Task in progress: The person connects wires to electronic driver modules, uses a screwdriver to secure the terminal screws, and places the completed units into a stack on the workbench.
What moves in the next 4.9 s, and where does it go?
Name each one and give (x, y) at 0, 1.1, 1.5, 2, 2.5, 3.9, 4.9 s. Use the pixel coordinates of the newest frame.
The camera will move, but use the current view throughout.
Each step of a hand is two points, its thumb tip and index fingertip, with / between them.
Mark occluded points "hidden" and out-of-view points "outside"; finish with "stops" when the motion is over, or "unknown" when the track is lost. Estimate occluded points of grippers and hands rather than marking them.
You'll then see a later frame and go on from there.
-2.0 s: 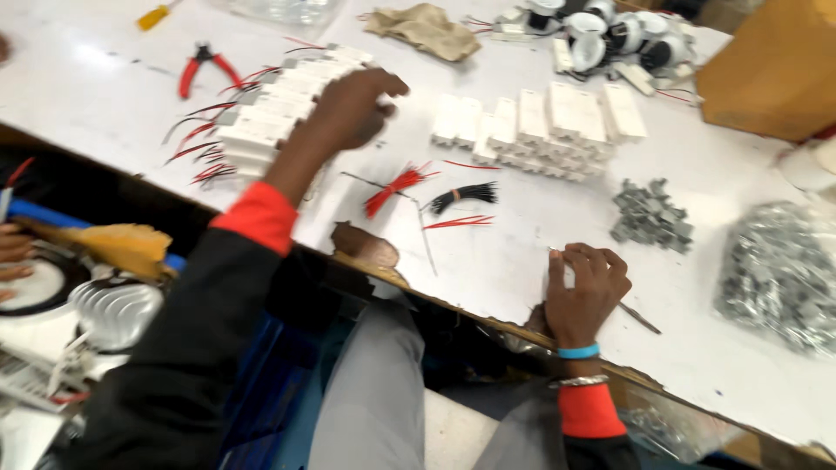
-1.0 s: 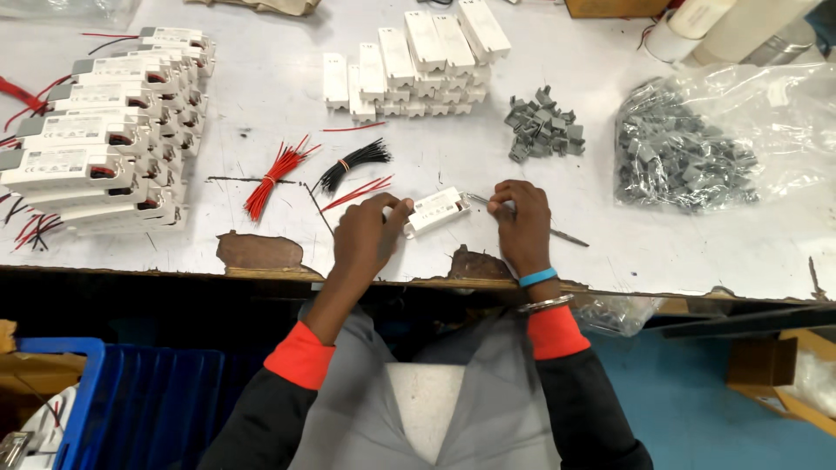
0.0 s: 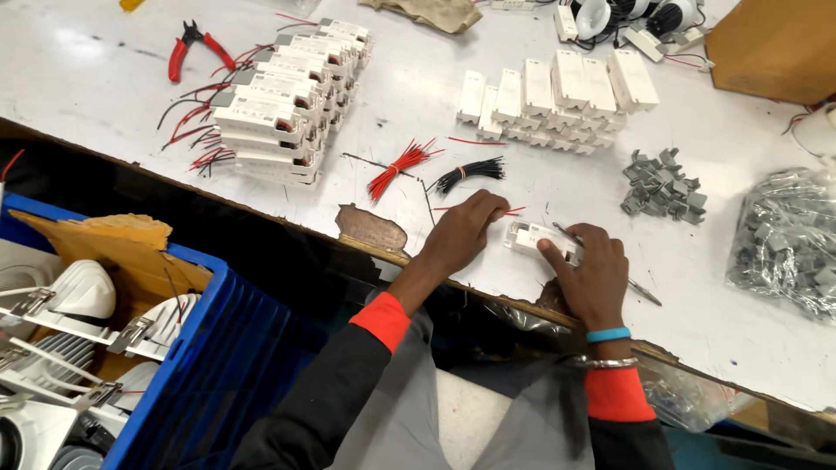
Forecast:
thin metal screwdriver: (606, 265) (589, 189) (587, 187) (587, 188) (589, 195) (488, 137) (496, 159)
banded bundle of red wires: (396, 168) (396, 168) (396, 168) (396, 168) (396, 168) (441, 165) (455, 167)
short red wire: (494, 213) (508, 223) (513, 216) (515, 217) (521, 214) (487, 192) (487, 192)
left hand: (495, 212)/(503, 206) (514, 234)/(510, 231) (515, 230)/(512, 227) (518, 233)/(514, 229) (524, 232)/(524, 226) (436, 162)/(447, 168) (461, 176)/(465, 178)
right hand: (538, 245)/(565, 233) (667, 142)/(620, 196) (651, 154)/(609, 202) (649, 157)/(612, 202) (648, 165)/(609, 205) (461, 142)/(460, 146) (473, 167)/(473, 167)

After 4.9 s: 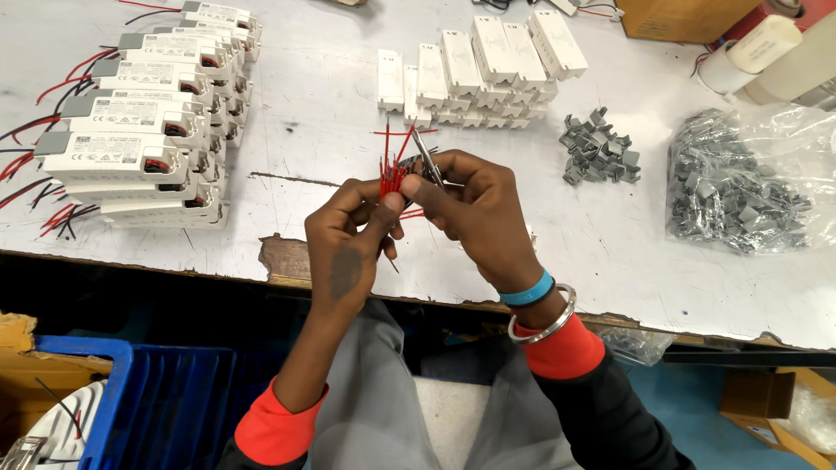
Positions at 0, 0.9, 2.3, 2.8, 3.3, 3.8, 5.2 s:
thin metal screwdriver: (434, 170) hidden (593, 201) (605, 199) (609, 182) (567, 228) (552, 195)
banded bundle of red wires: (391, 189) (406, 183) (314, 180) stops
small bunch of black wires: hidden (513, 170) (513, 189) (499, 172) stops
short black wire: hidden hidden hidden hidden hidden (495, 183) (484, 242)
left hand: (398, 193)/(402, 192) (416, 192)/(417, 182) (487, 197)/(496, 177) (505, 232)/(510, 215) (504, 233)/(506, 208) (481, 188)/(484, 178) (463, 256)/(467, 250)
right hand: (410, 183)/(410, 181) (576, 160)/(567, 144) (545, 189)/(563, 190) (555, 187)/(563, 187) (573, 173)/(579, 172) (517, 218)/(519, 214) (581, 166)/(556, 210)

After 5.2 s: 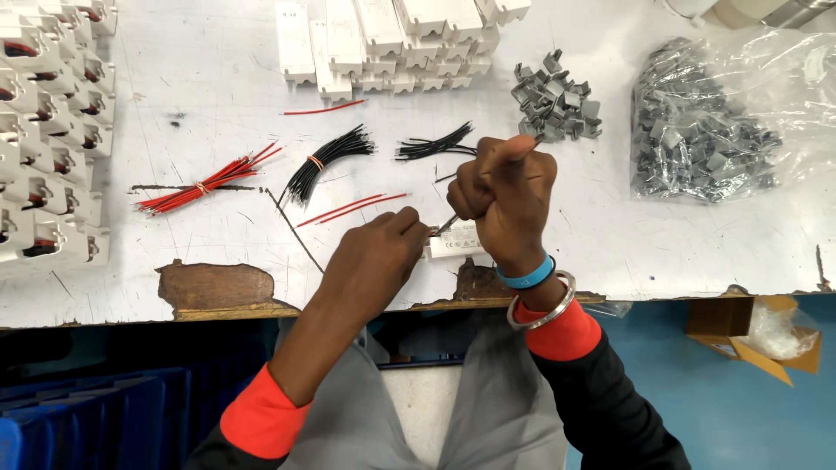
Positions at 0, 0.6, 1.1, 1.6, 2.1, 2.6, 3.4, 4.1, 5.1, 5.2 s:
white driver module: (457, 240) (457, 240) (457, 240) (457, 240) (457, 240) (449, 248) (441, 258) (449, 267) stops
thin metal screwdriver: (490, 184) (634, 210) (609, 229) stops
short red wire: hidden (412, 229) (420, 230) (416, 235) (415, 236) (410, 241) (407, 247) stops
short black wire: (430, 231) (422, 219) (422, 218) (419, 222) (419, 223) hidden hidden (403, 239) (403, 240) hidden
gray plastic terminal cover: (545, 187) (545, 187) (545, 187) (515, 166) (493, 202) (465, 248) (434, 256) (436, 276) (439, 267) (434, 267)
left hand: (408, 250)/(411, 242) (392, 247)/(427, 223) (405, 223)/(413, 212) (421, 230)/(411, 220) (415, 230)/(415, 224) (418, 233)/(415, 226) (416, 234)/(416, 225) (435, 258)/(426, 223) (432, 253)/(420, 232) (434, 249)/(423, 230)
right hand: (523, 143)/(503, 193) (722, 192)/(642, 214) (559, 197)/(558, 188) (497, 163)/(500, 149) (476, 188)/(470, 176) (421, 237)/(436, 219) (437, 236)/(436, 219) (428, 269)/(444, 217) (432, 262)/(439, 228) (430, 256)/(440, 225)

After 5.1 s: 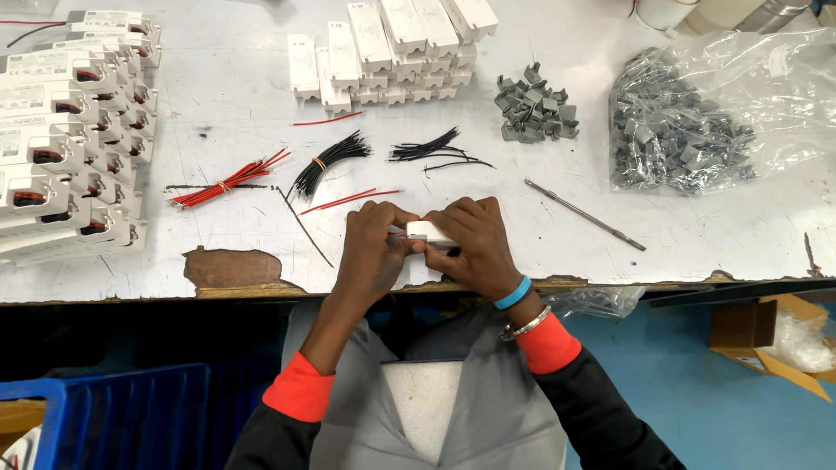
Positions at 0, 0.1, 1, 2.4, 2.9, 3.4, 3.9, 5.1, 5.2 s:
white driver module: (430, 232) (427, 234) outside (14, 66) (14, 66) hidden hidden hidden hidden
white driver module: (303, 65) (303, 65) (303, 65) (416, 217) (431, 230) (457, 229) stops
thin metal screwdriver: (584, 214) (584, 214) (584, 214) (584, 214) (584, 214) (583, 212) (542, 152) (473, 163) (474, 162)
short red wire: (361, 198) (361, 198) (361, 198) hidden (374, 207) (398, 224) (392, 221) (397, 212) (400, 210)
gray plastic terminal cover: (417, 236) (414, 236) hidden outside outside hidden hidden hidden hidden
left hand: (424, 244)/(412, 225) (425, 241)/(414, 223) outside (388, 197)/(392, 214) (367, 205)/(368, 197) (417, 214)/(415, 207) (417, 218)/(414, 211) (429, 230)/(419, 225) (429, 229)/(420, 225)
right hand: (422, 249)/(428, 219) (421, 245)/(429, 218) (422, 225)/(422, 209) (417, 238)/(426, 196) (439, 246)/(443, 230) (546, 202)/(557, 189) (605, 109)/(557, 155) (534, 109)/(503, 162) (535, 110)/(506, 168)

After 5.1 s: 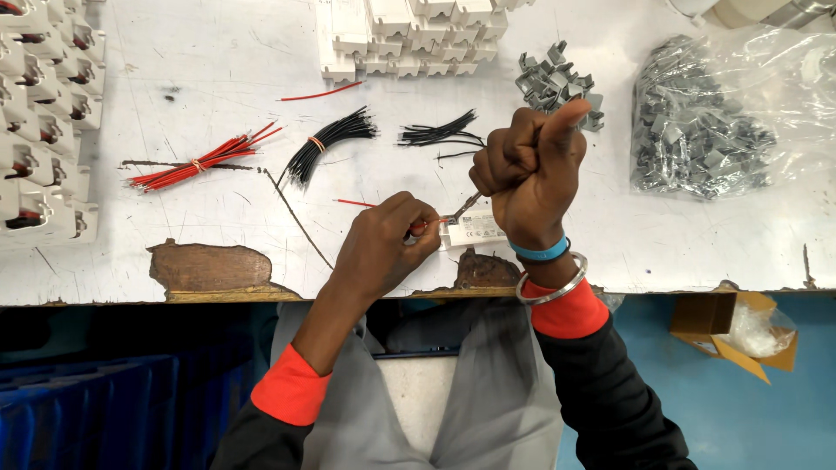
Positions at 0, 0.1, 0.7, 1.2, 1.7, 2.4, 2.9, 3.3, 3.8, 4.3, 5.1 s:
thin metal screwdriver: (509, 167) (511, 166) (511, 175) (515, 184) (558, 199) (520, 178) (514, 180) (510, 173) (511, 173) (529, 186) (592, 232)
short red wire: (421, 225) (424, 221) (437, 213) (451, 236) (434, 239) stops
short red wire: (368, 205) (368, 205) (368, 205) (368, 205) (393, 218) (416, 188) (435, 230) (436, 225) (445, 223) (450, 229) (434, 237)
left hand: (438, 228)/(428, 222) (438, 227)/(428, 222) (439, 228)/(432, 220) (442, 226)/(442, 220) (368, 206)/(377, 202) (387, 191)/(399, 177) (426, 235)/(423, 229) (428, 229)/(423, 225) (439, 230)/(431, 229) (434, 233)/(434, 225) (427, 235)/(424, 230)
right hand: (595, 111)/(539, 165) (595, 112)/(540, 171) (592, 133)/(535, 178) (589, 139)/(535, 182) (667, 166)/(580, 198) (600, 133)/(541, 180) (566, 137)/(522, 187) (567, 144)/(521, 191) (569, 143)/(521, 190) (593, 128)/(533, 178) (554, 195)/(552, 196)

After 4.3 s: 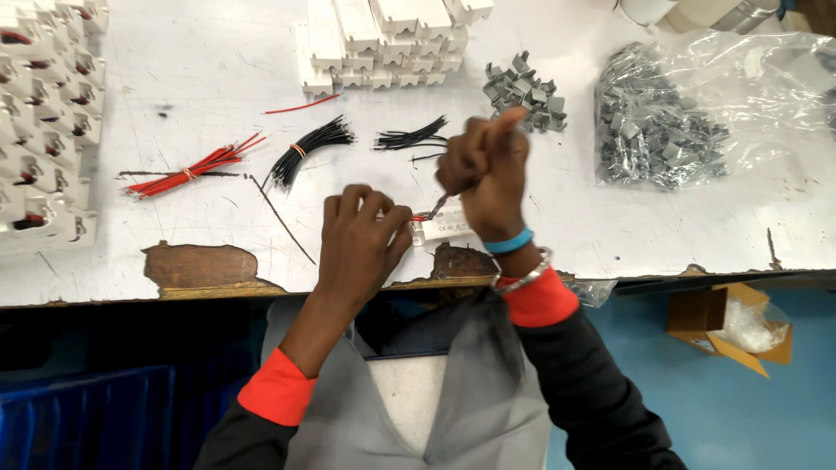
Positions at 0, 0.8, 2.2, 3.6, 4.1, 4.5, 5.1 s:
thin metal screwdriver: (474, 167) (539, 205) (447, 173) (468, 199) (480, 155) (461, 154) (449, 161)
short red wire: (413, 215) (398, 220) (397, 214) (316, 209) stops
left hand: (405, 226)/(404, 218) (398, 228)/(395, 223) (399, 224)/(392, 215) (381, 214)/(384, 194) (385, 212)/(383, 198) (371, 210)/(381, 193) (391, 213)/(386, 205)
right hand: (529, 115)/(487, 167) (511, 183)/(511, 185) (463, 131)/(461, 178) (417, 204)/(417, 196) (563, 82)/(508, 149) (515, 95)/(480, 155) (496, 105)/(470, 164)

